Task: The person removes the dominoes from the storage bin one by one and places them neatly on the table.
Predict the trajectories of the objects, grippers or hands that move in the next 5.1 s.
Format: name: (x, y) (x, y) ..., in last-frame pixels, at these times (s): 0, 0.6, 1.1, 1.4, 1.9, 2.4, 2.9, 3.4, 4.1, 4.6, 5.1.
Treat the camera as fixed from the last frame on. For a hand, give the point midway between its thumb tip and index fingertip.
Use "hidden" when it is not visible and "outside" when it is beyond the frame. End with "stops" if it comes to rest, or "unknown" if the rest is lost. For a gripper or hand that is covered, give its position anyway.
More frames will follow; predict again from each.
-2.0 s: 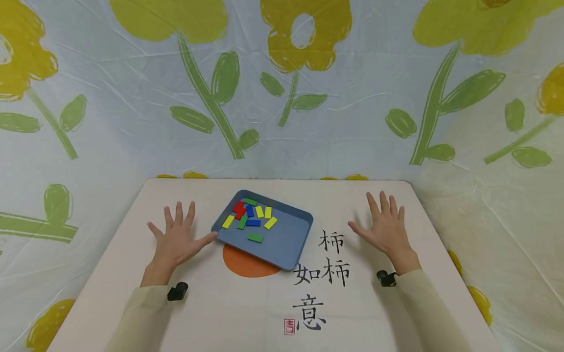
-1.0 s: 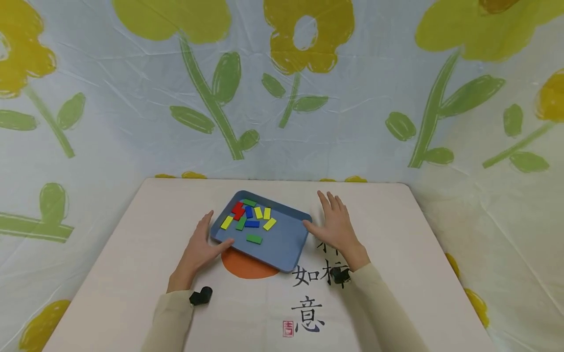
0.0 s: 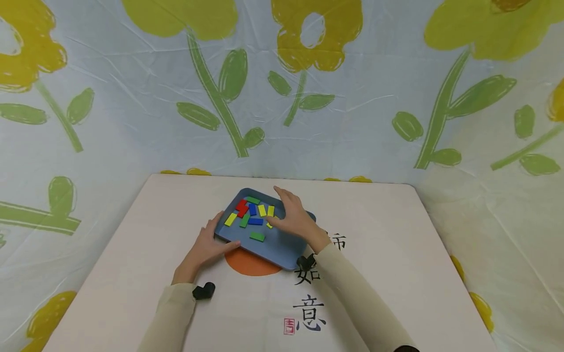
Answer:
yellow domino: (262, 210) (262, 210) (261, 211) (262, 216) (262, 218) (262, 218) (275, 210) (311, 215) (330, 229) stops
right hand: (269, 203) (261, 207) (257, 212) (257, 218) (261, 217) (260, 220) (273, 211) (309, 215) (330, 229) stops

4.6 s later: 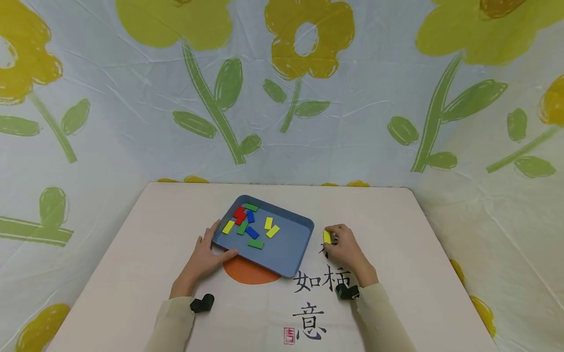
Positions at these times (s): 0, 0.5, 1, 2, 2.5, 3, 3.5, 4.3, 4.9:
right hand: (326, 237) (327, 237) (326, 234) (270, 212) (264, 219) stops

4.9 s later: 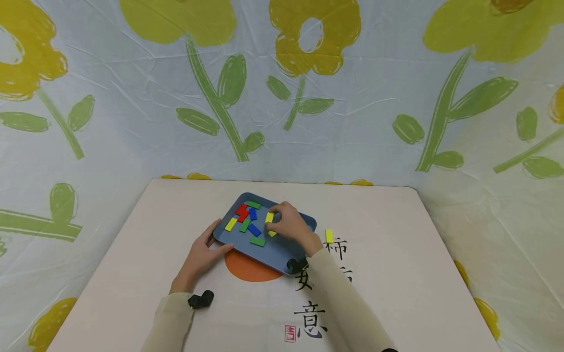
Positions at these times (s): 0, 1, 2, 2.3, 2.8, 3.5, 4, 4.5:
yellow domino: (269, 217) (330, 230) (337, 236) stops
right hand: (267, 219) (329, 231) (338, 238) (337, 238) (336, 238) (335, 237) (336, 229) (318, 215)

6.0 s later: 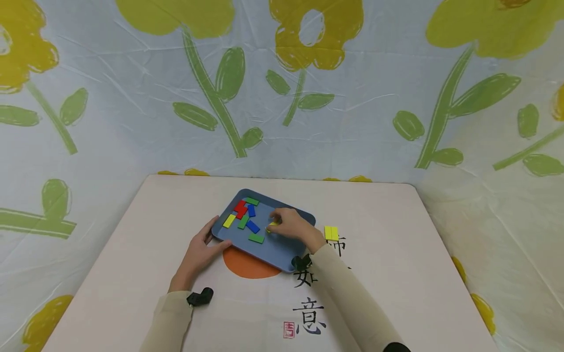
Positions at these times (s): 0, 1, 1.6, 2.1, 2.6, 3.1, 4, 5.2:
yellow domino: (272, 226) (269, 223) (271, 223) (278, 220) (296, 219) (326, 224) (342, 233) (342, 235)
right hand: (268, 224) (266, 223) (269, 225) (277, 223) (295, 220) (325, 225) (343, 235) (344, 236)

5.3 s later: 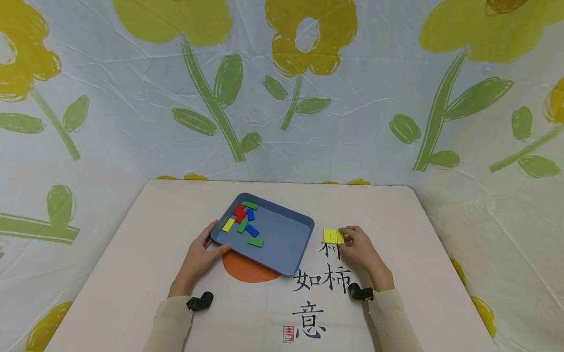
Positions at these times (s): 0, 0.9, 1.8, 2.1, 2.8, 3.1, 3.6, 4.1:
blue domino: (252, 231) (252, 231) (252, 231) (252, 231) (252, 231) (252, 231) (259, 224) (273, 220)
right hand: (342, 239) (320, 220) (258, 221) (251, 228) (249, 230) (249, 231) (256, 227) (272, 221)

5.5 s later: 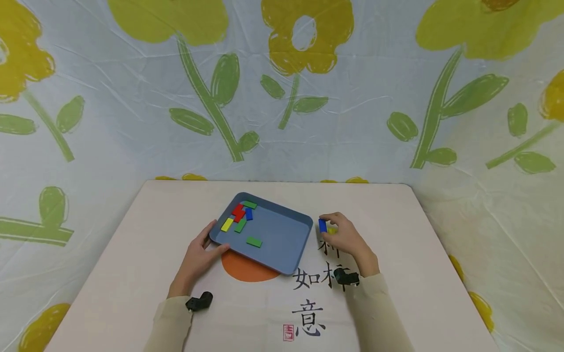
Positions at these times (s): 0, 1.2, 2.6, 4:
blue domino: (323, 225) (346, 236) stops
right hand: (323, 226) (346, 237) (346, 237) (282, 216)

